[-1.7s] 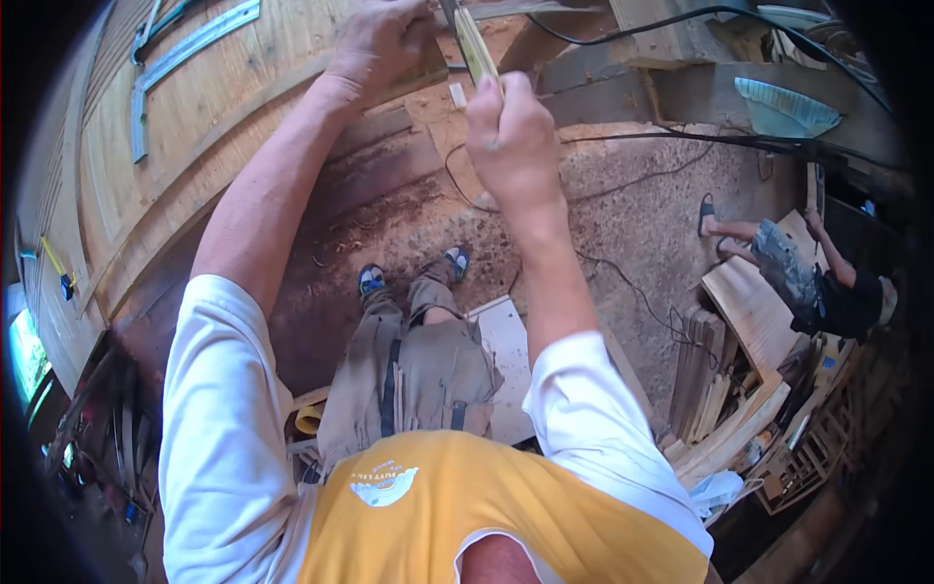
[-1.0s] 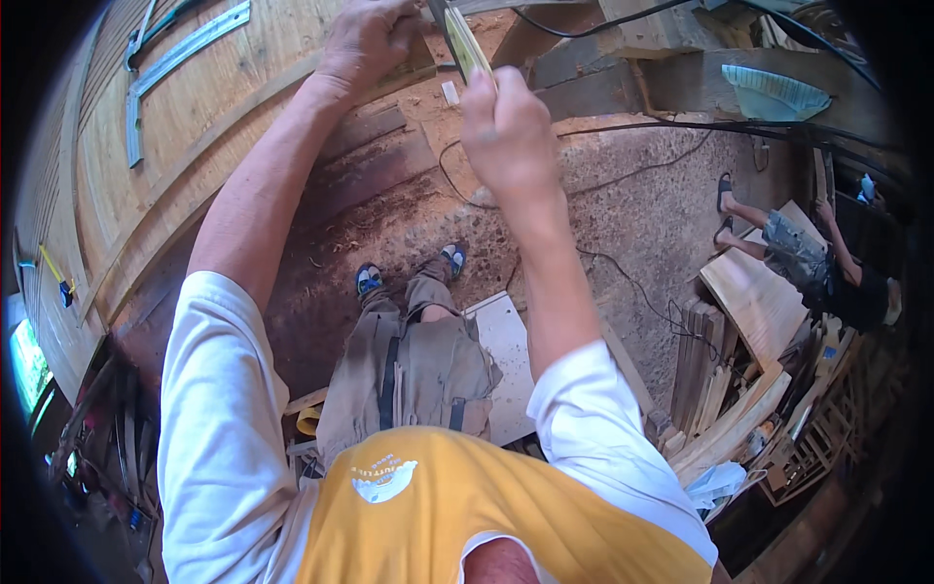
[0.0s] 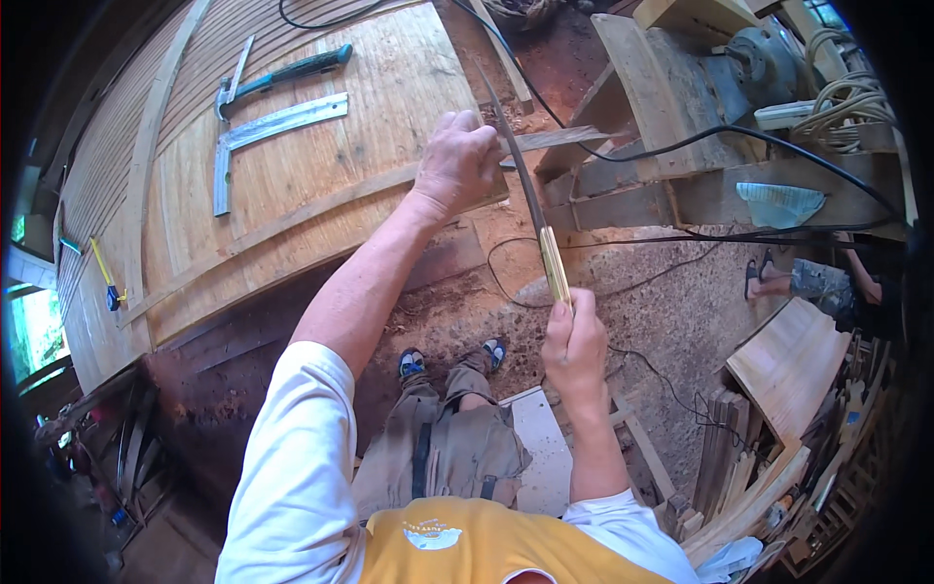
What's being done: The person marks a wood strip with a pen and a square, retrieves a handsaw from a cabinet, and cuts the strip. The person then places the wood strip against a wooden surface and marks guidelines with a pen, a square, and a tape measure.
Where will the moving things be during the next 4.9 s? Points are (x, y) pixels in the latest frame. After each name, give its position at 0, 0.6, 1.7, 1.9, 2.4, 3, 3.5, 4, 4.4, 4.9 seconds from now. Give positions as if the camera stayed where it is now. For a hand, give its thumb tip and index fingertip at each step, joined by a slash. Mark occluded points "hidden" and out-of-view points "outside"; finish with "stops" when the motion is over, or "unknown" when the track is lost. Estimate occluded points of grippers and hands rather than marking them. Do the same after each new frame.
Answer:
handsaw with yellow handle: (541, 226) (528, 140) (526, 141) (539, 149) (546, 150) (526, 169) (543, 153) (524, 176) (515, 145) (512, 202)
long thin wood strip: (299, 216) (329, 195) (316, 197) (327, 207) (327, 208) (309, 209) (330, 204) (319, 208) stops
left hand: (495, 148)/(489, 145) (511, 145)/(504, 139) (502, 141)/(497, 137) (517, 149)/(509, 146) (520, 147)/(511, 142) (496, 144)/(489, 139) (510, 138)/(503, 133) (488, 139)/(484, 135) (494, 147)/(491, 142) (462, 142)/(461, 138)
right hand: (550, 286)/(559, 279) (547, 206)/(555, 216) (538, 175)/(549, 192) (558, 219)/(558, 217) (562, 209)/(568, 220) (539, 235)/(549, 244) (554, 187)/(558, 204) (542, 240)/(553, 257) (531, 199)/(542, 219) (521, 251)/(531, 263)

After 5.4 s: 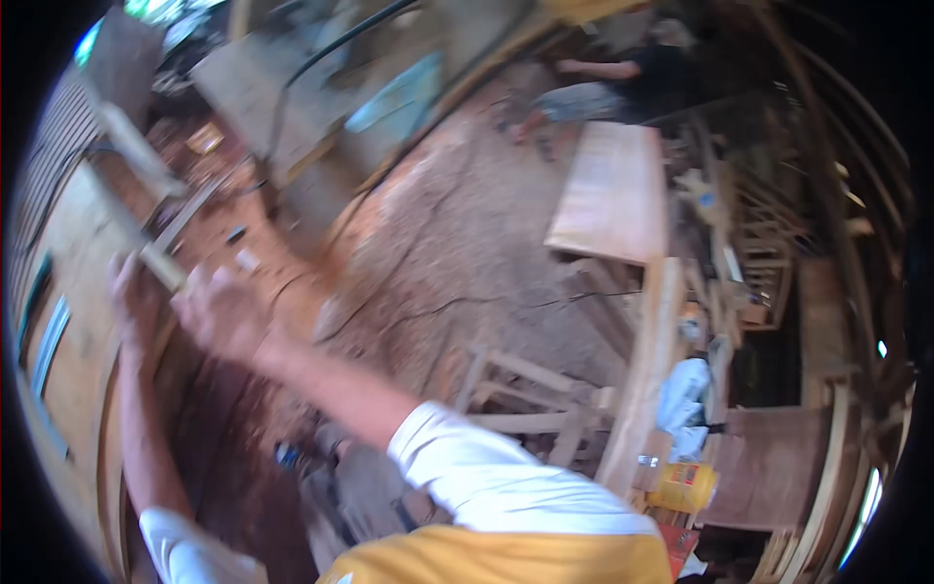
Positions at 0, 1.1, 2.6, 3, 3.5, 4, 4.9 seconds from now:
handsaw with yellow handle: (158, 260) (304, 336) (377, 379) (309, 372) (92, 320) hidden (40, 237)
long thin wood strip: (111, 394) (99, 420) (101, 463) (122, 517) hidden hidden hidden
left hand: (147, 266)/(149, 258) (164, 245)/(158, 238) (156, 300)/(145, 298) (141, 400)/(131, 390) unknown
right hand: (183, 295)/(201, 290) (352, 384)/(358, 382) (427, 416)/(435, 420) (374, 418)/(383, 414) (123, 353)/(120, 328) (49, 253)/(46, 235) (55, 372)/(60, 353)

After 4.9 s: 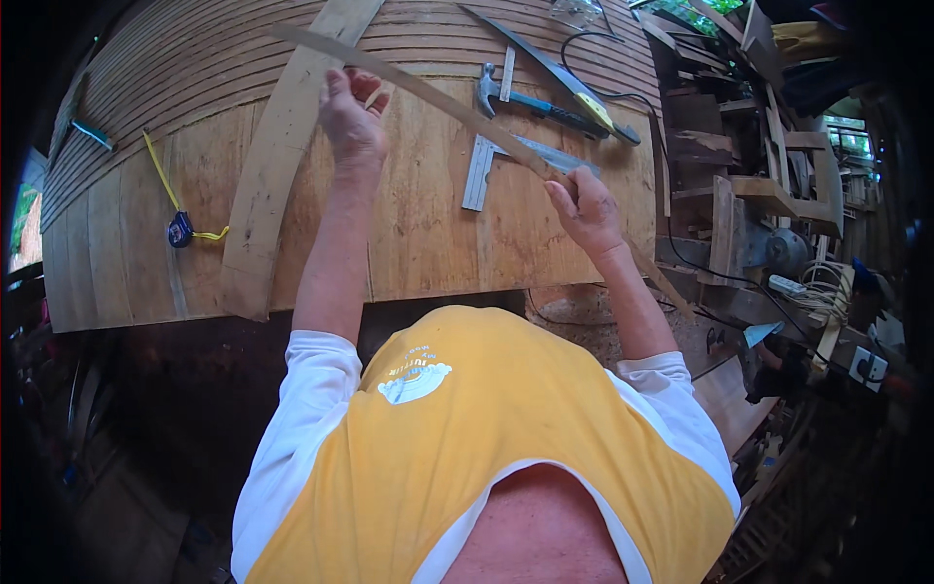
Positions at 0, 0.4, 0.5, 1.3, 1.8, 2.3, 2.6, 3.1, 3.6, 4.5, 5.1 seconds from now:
long thin wood strip: (504, 139) (544, 108) (525, 112) (457, 167) (435, 237) (463, 231) (478, 234) (446, 235) (437, 235) (404, 240) (391, 246)
black ballpoint pen: hidden hidden hidden hidden hidden hidden hidden hidden (579, 137) (472, 323) (464, 299)
wide wooden plank: (292, 109) (292, 109) (292, 109) (224, 115) (186, 189) stops
left hand: (339, 77)/(355, 76) (498, 143)/(501, 108) (490, 135)/(487, 98) (230, 147)/(198, 121) (357, 263)/(351, 238) (352, 262)/(350, 241) (346, 259)/(345, 239) (347, 259)/(347, 237) (351, 258)/(350, 238) (362, 247)/(355, 246) (358, 245)/(354, 244)
right hand: (547, 187)/(566, 189) (578, 184)/(585, 197) (569, 178)/(573, 190) (542, 183)/(561, 191) (532, 230)/(550, 219) (542, 180)/(553, 171) (561, 134)/(565, 127) (570, 130)/(564, 122) (576, 128)/(580, 125) (463, 333)/(464, 333) (458, 306)/(457, 305)

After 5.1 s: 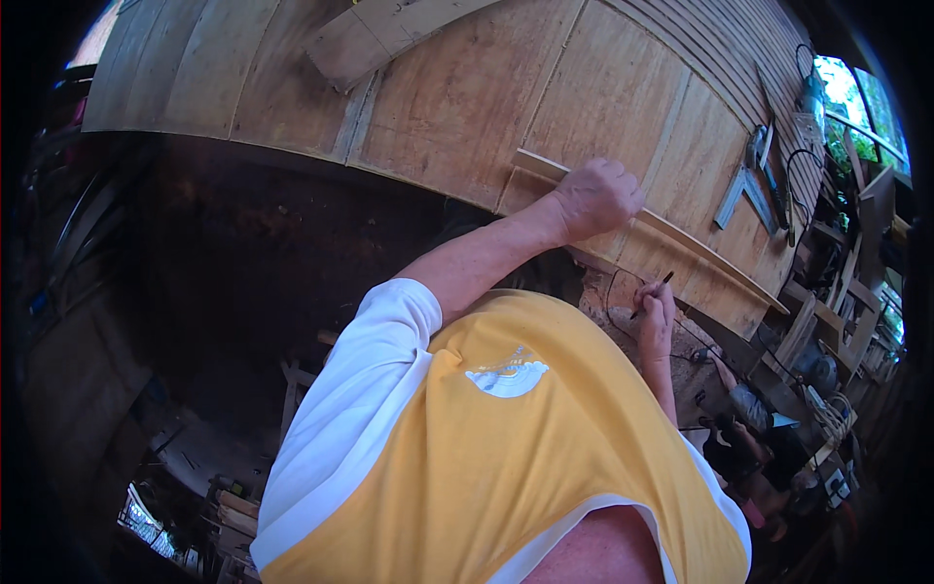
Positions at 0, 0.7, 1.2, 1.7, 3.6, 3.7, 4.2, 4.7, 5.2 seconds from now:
long thin wood strip: (664, 228) (631, 198) (624, 194) (622, 193) (618, 239) (613, 240) (534, 217) (526, 208) (532, 205)
black ballpoint pen: (654, 293) (664, 215) (664, 213) (667, 212) (642, 230) (636, 229) (587, 215) (580, 213) (575, 208)
left hand: (625, 202)/(623, 200) (525, 150)/(517, 133) (524, 158)/(511, 131) (519, 166)/(509, 136) (537, 198)/(540, 189) (529, 195)/(531, 186) (452, 182)/(455, 167) stops
right hand: (646, 297)/(644, 295) (652, 216)/(668, 212) (651, 215)/(668, 212) (652, 213)/(669, 211) (627, 236)/(644, 229) (621, 234)/(640, 226) (568, 220)/(590, 214) (562, 217)/(585, 212) (559, 210)/(584, 206)

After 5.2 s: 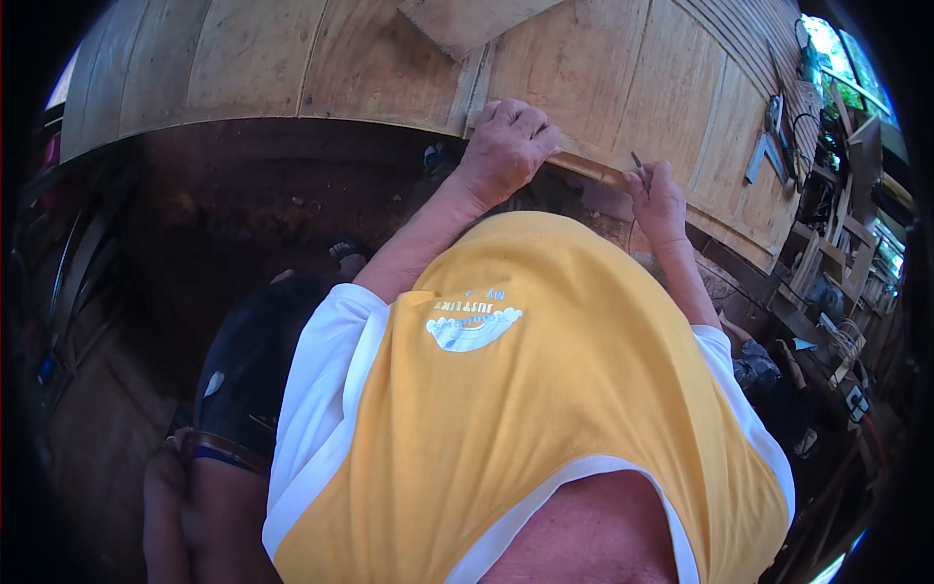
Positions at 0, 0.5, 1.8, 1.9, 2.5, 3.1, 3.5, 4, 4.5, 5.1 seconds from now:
long thin wood strip: (616, 172) (618, 176) (613, 179) (602, 165) (531, 117) (505, 107) stops
black ballpoint pen: (641, 171) (642, 170) (638, 182) (627, 169) (575, 131) (561, 121) (561, 112) (558, 113) (560, 115) (562, 125)
left hand: (548, 150)/(553, 138) (552, 157)/(555, 142) (542, 157)/(543, 151) (524, 148)/(525, 140) (431, 108)/(433, 95) (406, 99)/(413, 84) (408, 95)/(411, 80) (406, 98)/(413, 83) stops
right hand: (628, 174)/(647, 169) (629, 173)/(648, 169) (627, 184)/(644, 178) (615, 174)/(633, 167) (554, 138)/(580, 131) (535, 130)/(565, 124) (535, 121)/(565, 115) stops

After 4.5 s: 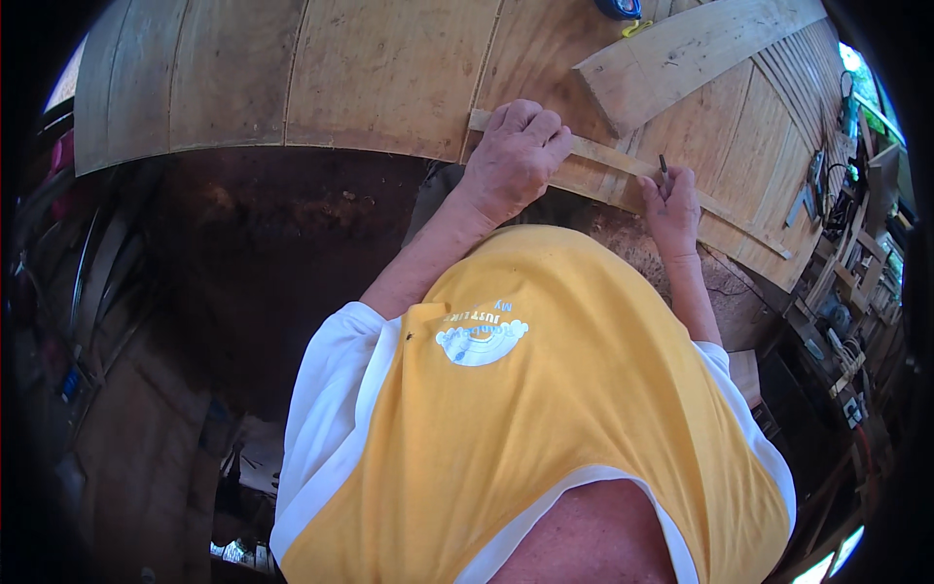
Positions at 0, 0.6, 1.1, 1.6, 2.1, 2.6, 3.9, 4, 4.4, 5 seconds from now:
long thin wood strip: (635, 166) (635, 166) (641, 168) (658, 177) (665, 182) (661, 182) hidden hidden (659, 183) (660, 184)
black ballpoint pen: (664, 174) (665, 184) (667, 170) (691, 208) (727, 189) (704, 189) (653, 190) stops
left hand: (553, 153)/(566, 139) (551, 155)/(571, 139) (553, 151)/(573, 138) (542, 148)/(560, 137) (537, 145)/(559, 130) (535, 141)/(557, 128) unknown
right hand: (641, 178)/(665, 175) (641, 177)/(665, 180) (640, 174)/(665, 174) (720, 188)/(690, 192) (748, 183)/(725, 164) (697, 178)/(701, 172) (633, 171)/(636, 169) stops

